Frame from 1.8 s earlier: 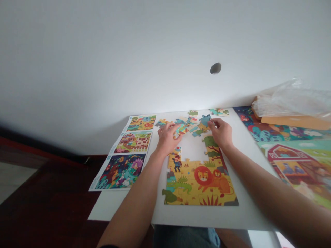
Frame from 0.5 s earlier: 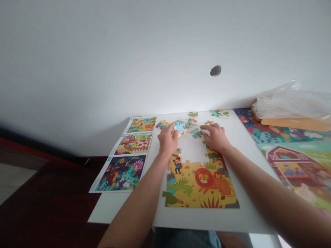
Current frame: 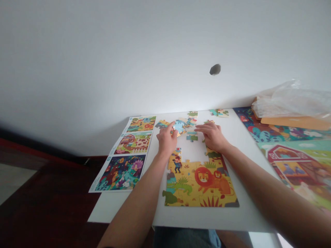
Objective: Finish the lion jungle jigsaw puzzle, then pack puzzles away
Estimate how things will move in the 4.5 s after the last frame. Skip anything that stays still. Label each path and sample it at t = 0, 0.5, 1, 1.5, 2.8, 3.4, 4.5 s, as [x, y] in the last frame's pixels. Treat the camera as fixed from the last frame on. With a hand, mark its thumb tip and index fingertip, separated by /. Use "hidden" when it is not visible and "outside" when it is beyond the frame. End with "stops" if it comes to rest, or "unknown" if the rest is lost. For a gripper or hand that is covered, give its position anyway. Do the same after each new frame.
green and teal puzzle piece: [192, 136] [192, 136] [197, 142] stops
left hand: [176, 131]/[175, 122] [183, 136]/[184, 128] [194, 147]/[196, 140] [195, 147]/[196, 137] [197, 145]/[202, 143] [197, 145]/[203, 143] [195, 147]/[198, 142]
right hand: [206, 136]/[195, 131] [211, 134]/[202, 130] [208, 136]/[203, 128] [209, 136]/[203, 129] [209, 136]/[203, 129] [209, 136]/[203, 129] [215, 129]/[211, 122]

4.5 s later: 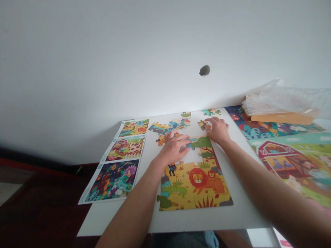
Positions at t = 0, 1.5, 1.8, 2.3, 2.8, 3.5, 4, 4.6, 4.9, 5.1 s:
yellow and brown puzzle piece: [204, 125] [199, 125] [199, 125] [197, 126] [184, 134] [186, 138] [186, 140] [186, 141] [185, 140] [182, 142]
left hand: [189, 148]/[191, 143] [187, 145]/[189, 142] [184, 142]/[187, 141] [183, 142]/[185, 140] [186, 143]/[182, 126] [187, 147]/[185, 131] [187, 147]/[185, 132] [188, 149]/[185, 133] [173, 131]/[177, 128] [149, 125]/[157, 124]
right hand: [208, 128]/[204, 122] [201, 129]/[203, 129] [203, 128]/[203, 128] [201, 129]/[200, 126] [188, 139]/[188, 129] [191, 134]/[190, 132] [190, 135]/[190, 134] [189, 136]/[190, 135] [189, 135]/[190, 135] [186, 137]/[188, 138]

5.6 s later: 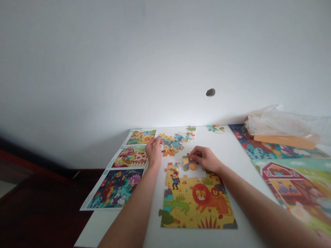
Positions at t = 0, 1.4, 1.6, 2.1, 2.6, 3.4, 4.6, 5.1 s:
yellow and brown puzzle piece: [189, 163] [193, 161] [192, 160] [186, 163] [188, 164] [196, 156] [191, 150] [193, 149]
orange giraffe puzzle piece: [169, 150] [167, 151] [166, 150] [185, 150] [183, 151] [184, 154] [181, 152] [179, 152]
left hand: [160, 139]/[163, 140] [171, 152]/[164, 150] [170, 151]/[166, 148] [182, 146]/[181, 147] [184, 147]/[184, 147] [183, 146]/[184, 147] [180, 144]/[180, 146] [182, 146]/[180, 143]
right hand: [192, 157]/[192, 158] [195, 155]/[194, 156] [194, 154]/[194, 154] [190, 156]/[188, 146] [189, 158]/[187, 148] [193, 150]/[192, 147] [192, 152]/[195, 149] [194, 150]/[198, 149]

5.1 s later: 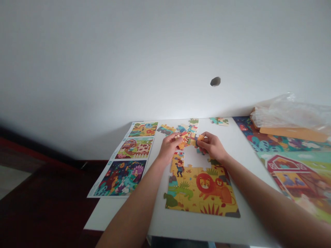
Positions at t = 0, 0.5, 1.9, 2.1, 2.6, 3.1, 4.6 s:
partly assembled lion jigsaw: [202, 189] [203, 188] [211, 188] stops
yellow and brown puzzle piece: [196, 141] [198, 141] [195, 136] [197, 136] [196, 136] [195, 137] [187, 142]
orange giraffe puzzle piece: [183, 141] [184, 144] [189, 150] [190, 150] [192, 151] [191, 152] [182, 145]
left hand: [184, 138]/[183, 135] [185, 141]/[184, 140] [192, 146]/[191, 142] [194, 147]/[193, 143] [195, 149]/[191, 149] [194, 148]/[188, 151] [184, 139]/[185, 134]
right hand: [197, 142]/[201, 141] [199, 142]/[203, 141] [198, 139]/[201, 139] [200, 137]/[202, 139] [198, 139]/[201, 141] [195, 141]/[200, 143] [194, 144]/[192, 138]

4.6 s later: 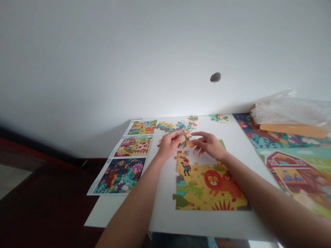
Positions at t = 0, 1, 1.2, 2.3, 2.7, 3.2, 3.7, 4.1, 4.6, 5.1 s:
blue elephant-back puzzle piece: hidden [192, 125] [192, 125] [192, 125] [192, 125] [192, 125] [192, 125] [192, 125] [190, 125] [185, 119]
yellow and brown puzzle piece: [187, 140] [176, 154] [175, 154] [175, 153] [178, 151] [206, 126] [210, 130] stops
orange giraffe puzzle piece: [181, 143] hidden hidden hidden hidden [162, 142] stops
left hand: [183, 137]/[184, 132] [173, 144]/[171, 149] [177, 147]/[176, 148] [178, 154]/[176, 148] [181, 143]/[176, 142] [185, 143]/[187, 138] [181, 143]/[183, 139] [179, 140]/[179, 137] [180, 143]/[179, 133] [177, 142]/[179, 136]
right hand: [193, 141]/[191, 136] [196, 149]/[193, 149] [196, 148]/[193, 148] [204, 144]/[202, 139] [201, 143]/[201, 141] [210, 130]/[210, 137] [212, 132]/[214, 135] [199, 141]/[199, 137] [187, 127]/[190, 123] [184, 121]/[188, 117]

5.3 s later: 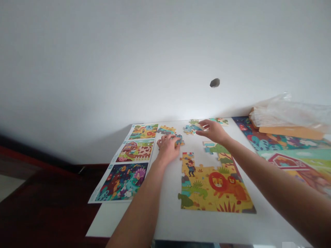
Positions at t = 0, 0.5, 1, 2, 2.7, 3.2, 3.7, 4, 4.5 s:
blue elephant-back puzzle piece: [195, 127] [200, 145] [198, 144] [207, 160] [202, 147] [200, 148] stops
left hand: [178, 145]/[181, 140] [194, 147]/[193, 138] [193, 145]/[191, 143] [206, 166]/[204, 158] [197, 151]/[199, 149] [197, 151]/[200, 145] [184, 146]/[191, 142] [178, 144]/[179, 139] [179, 144]/[177, 136]
right hand: [196, 132]/[198, 125] [202, 152]/[197, 138] [216, 135]/[209, 133] [217, 136]/[211, 135] [216, 138]/[210, 136] [208, 143]/[206, 139] [208, 143]/[206, 139] [209, 141]/[208, 139] [211, 140]/[208, 138]

